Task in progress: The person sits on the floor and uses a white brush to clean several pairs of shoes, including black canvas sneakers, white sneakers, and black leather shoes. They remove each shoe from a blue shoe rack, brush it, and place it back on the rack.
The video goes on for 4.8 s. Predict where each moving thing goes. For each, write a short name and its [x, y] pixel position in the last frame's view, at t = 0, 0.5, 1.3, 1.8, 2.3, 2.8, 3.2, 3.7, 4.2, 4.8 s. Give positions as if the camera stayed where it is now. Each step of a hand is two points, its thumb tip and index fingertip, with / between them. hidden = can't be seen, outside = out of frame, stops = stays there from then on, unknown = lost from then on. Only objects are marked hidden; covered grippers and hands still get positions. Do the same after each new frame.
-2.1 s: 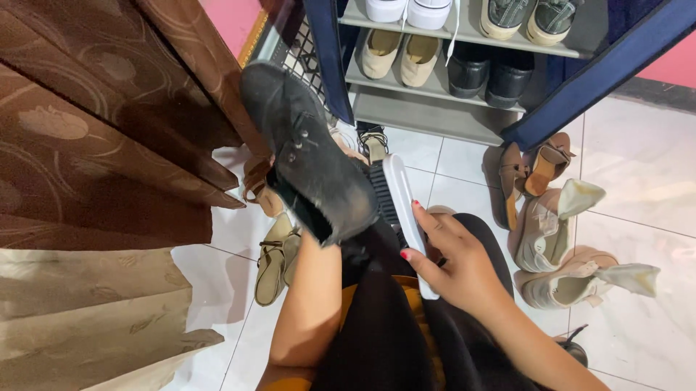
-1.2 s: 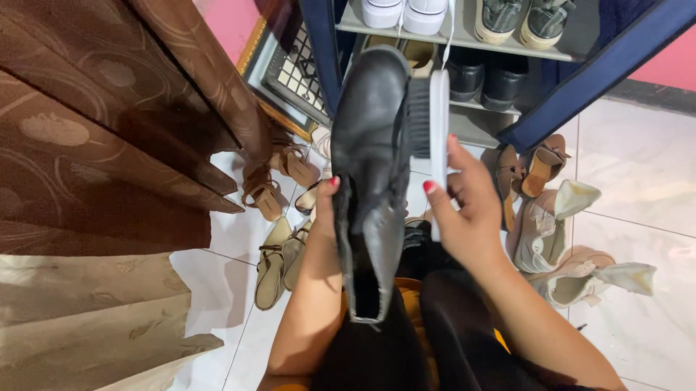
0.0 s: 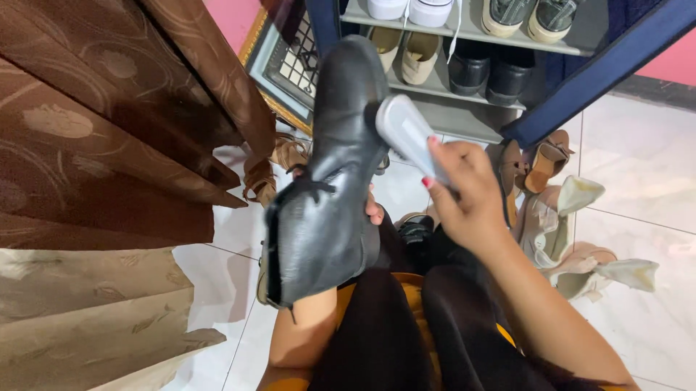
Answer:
black leather ankle boot: [332, 174] [396, 186] [391, 180] [321, 141] [373, 176] [400, 185] [446, 133] [438, 121] [438, 116] [436, 122]
white shoe brush: [415, 141] [409, 128] [399, 134] [377, 192] [432, 227] [435, 212] [429, 173] [414, 158] [419, 147] [420, 137]
left hand: [318, 189]/[367, 187] [364, 188]/[382, 177] [369, 167]/[364, 156] [277, 165]/[302, 148] [327, 160]/[364, 161] [374, 174]/[393, 184] [426, 194]/[426, 187] [429, 162]/[424, 150] [421, 155]/[420, 155] [418, 156]/[418, 154]
right hand: [430, 188]/[429, 149] [452, 158]/[434, 117] [426, 176]/[411, 126] [407, 221]/[391, 189] [431, 241]/[432, 209] [438, 229]/[442, 210] [447, 185]/[444, 167] [429, 166]/[429, 150] [427, 156]/[432, 130] [426, 152]/[437, 131]

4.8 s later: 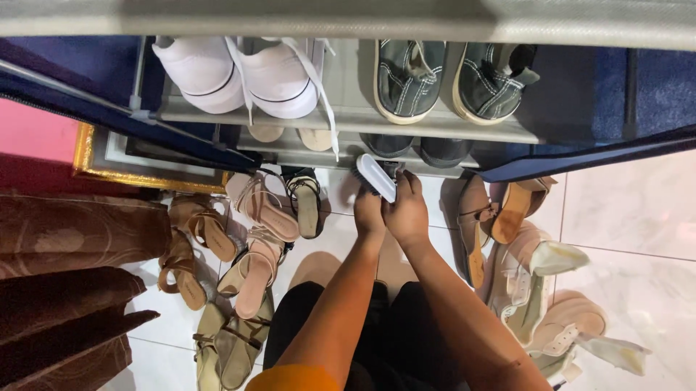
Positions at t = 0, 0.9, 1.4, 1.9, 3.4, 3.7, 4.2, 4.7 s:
white shoe brush: [377, 178] [418, 221] [473, 274] [463, 318] outside outside outside outside
left hand: [383, 187]/[384, 181] [427, 252]/[428, 220] [457, 310]/[469, 288] [436, 375]/[454, 346] outside outside outside outside
right hand: [388, 198]/[400, 168] [428, 244]/[438, 211] [474, 307]/[493, 271] [446, 358]/[451, 333] outside outside outside outside

